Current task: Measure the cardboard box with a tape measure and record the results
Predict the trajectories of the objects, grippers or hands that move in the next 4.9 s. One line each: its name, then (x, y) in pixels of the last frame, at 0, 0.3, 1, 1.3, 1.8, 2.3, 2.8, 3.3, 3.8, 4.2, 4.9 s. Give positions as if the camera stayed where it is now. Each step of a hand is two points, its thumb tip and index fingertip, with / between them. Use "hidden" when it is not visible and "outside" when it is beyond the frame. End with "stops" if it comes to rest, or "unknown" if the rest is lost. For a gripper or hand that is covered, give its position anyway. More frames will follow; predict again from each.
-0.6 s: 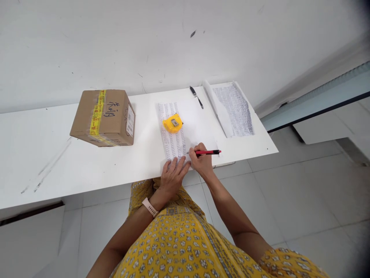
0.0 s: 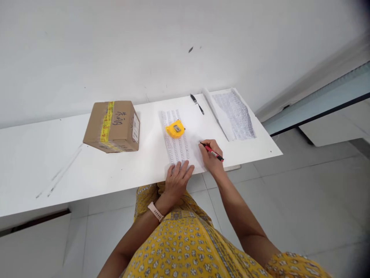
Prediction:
yellow tape measure: (176, 129) (176, 129) (146, 172) (130, 190) (119, 197) (101, 187) (100, 172) (106, 179) (113, 205) (78, 224) (54, 175)
red and black pen: (212, 151) (194, 148) stops
left hand: (187, 175)/(194, 167) (185, 176)/(191, 167) (147, 173)/(141, 156) (127, 194)/(128, 164) (126, 201)/(121, 174) (88, 187)/(107, 178) (72, 170)/(94, 167) (79, 178)/(102, 172) (85, 206)/(110, 190) (54, 230)/(85, 198) (51, 166)/(77, 163)
right hand: (201, 146)/(201, 146) (200, 137)/(192, 128) (149, 182)/(139, 158) (135, 181)/(134, 169) (105, 194)/(125, 177) (89, 98)/(108, 106) (103, 105)/(112, 109) (99, 108)/(111, 113) (96, 122)/(111, 126) (100, 111)/(114, 117) (120, 153)/(129, 150)

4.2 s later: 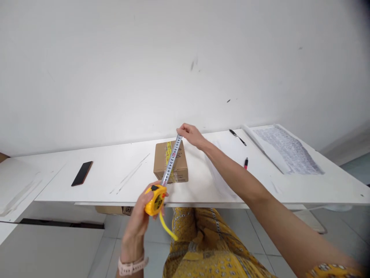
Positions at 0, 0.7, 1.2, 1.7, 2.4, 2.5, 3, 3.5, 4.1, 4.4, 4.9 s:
cardboard box with yellow tape: (171, 161) (171, 161) (171, 161) (171, 161) (169, 160) (167, 158) (164, 149) (164, 148) (164, 148) (163, 156) (162, 151)
yellow tape measure: (156, 199) (144, 165) (142, 169) (149, 196) (154, 190) (150, 186) (160, 166) (167, 174) (165, 175) (162, 195) (203, 210)
left hand: (154, 189)/(162, 182) (147, 158)/(155, 162) (146, 163)/(154, 166) (152, 197)/(164, 181) (150, 186)/(152, 178) (148, 181)/(150, 173) (161, 162)/(163, 158) (168, 168)/(168, 164) (166, 172)/(167, 166) (162, 195)/(164, 182) (208, 215)/(203, 194)
right hand: (177, 131)/(181, 135) (183, 159)/(186, 160) (183, 160)/(189, 165) (188, 162)/(198, 170) (176, 168)/(172, 154) (173, 160)/(170, 149) (167, 138)/(161, 129) (167, 136)/(159, 133) (168, 137)/(161, 132) (169, 163)/(162, 158) (214, 174)/(207, 179)

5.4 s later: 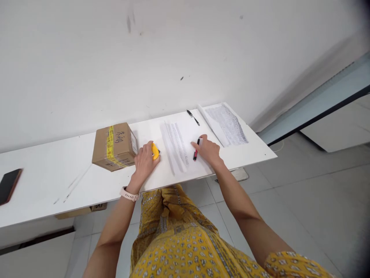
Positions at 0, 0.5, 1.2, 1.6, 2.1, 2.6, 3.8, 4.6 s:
red and black pen: (197, 149) (218, 142) (206, 160) stops
left hand: (158, 156)/(153, 143) (172, 154)/(169, 145) (191, 178)/(191, 170) stops
right hand: (195, 142)/(200, 139) (209, 144)/(207, 140) (190, 159)/(193, 161) (191, 160)/(197, 164) stops

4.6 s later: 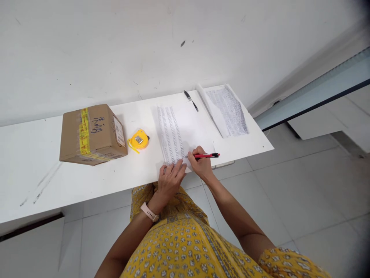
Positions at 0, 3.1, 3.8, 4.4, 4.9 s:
yellow tape measure: (139, 140) (139, 140) (152, 148) (130, 185) (112, 200)
red and black pen: (204, 156) (161, 177) stops
left hand: (184, 172)/(185, 165) (155, 167)/(152, 160) (152, 177)/(155, 177) (130, 205)/(122, 178) (79, 227)/(108, 190)
right hand: (189, 153)/(195, 158) (132, 175)/(127, 166) (142, 159)/(146, 140) (136, 194)/(133, 172) (109, 223)/(108, 190)

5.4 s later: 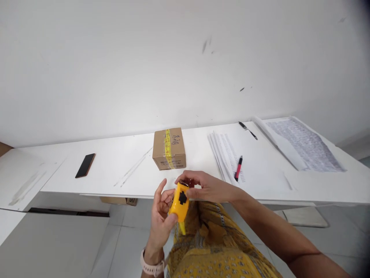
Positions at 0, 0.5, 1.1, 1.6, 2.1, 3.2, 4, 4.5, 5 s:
cardboard box with yellow tape: (169, 148) (169, 148) (169, 148) (173, 148) (172, 149) (172, 149) (172, 149) (187, 158) (195, 157)
yellow tape measure: (180, 202) (169, 195) (170, 198) (125, 174) (141, 140) (145, 142) (147, 167) (155, 180) (196, 184)
left hand: (176, 211)/(167, 180) (161, 195)/(171, 178) (162, 193)/(171, 182) (119, 170)/(131, 161) (141, 131)/(141, 136) (144, 135)/(148, 137) (144, 164)/(150, 160) (151, 176)/(158, 168) (196, 187)/(193, 168)
right hand: (182, 196)/(176, 187) (166, 120)/(169, 126) (164, 130)/(168, 135) (182, 121)/(189, 127) (181, 149)/(185, 154) (181, 149)/(186, 154) (179, 166)/(181, 144) (191, 152)/(190, 146) (205, 135)/(200, 141)

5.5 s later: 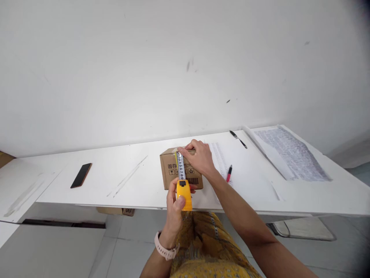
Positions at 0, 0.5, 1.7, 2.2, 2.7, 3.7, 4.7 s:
cardboard box with yellow tape: (181, 168) (182, 166) (169, 158) stops
yellow tape measure: (184, 195) (187, 205) (202, 235) (203, 166) (205, 160) (201, 158) (201, 158)
red and black pen: (229, 175) (229, 175) (229, 175) (236, 175) (258, 177) (265, 188) (260, 188)
left hand: (183, 195)/(184, 180) (191, 214)/(185, 191) (208, 250)/(200, 214) (213, 175)/(201, 156) (209, 161)/(206, 149) (237, 207)/(241, 198) (235, 207)/(240, 198)
right hand: (178, 148)/(189, 153) (178, 144)/(186, 151) (218, 167)/(208, 167) (233, 162)/(237, 163) (255, 168)/(247, 165) (240, 184)/(248, 191) (239, 185)/(249, 194)

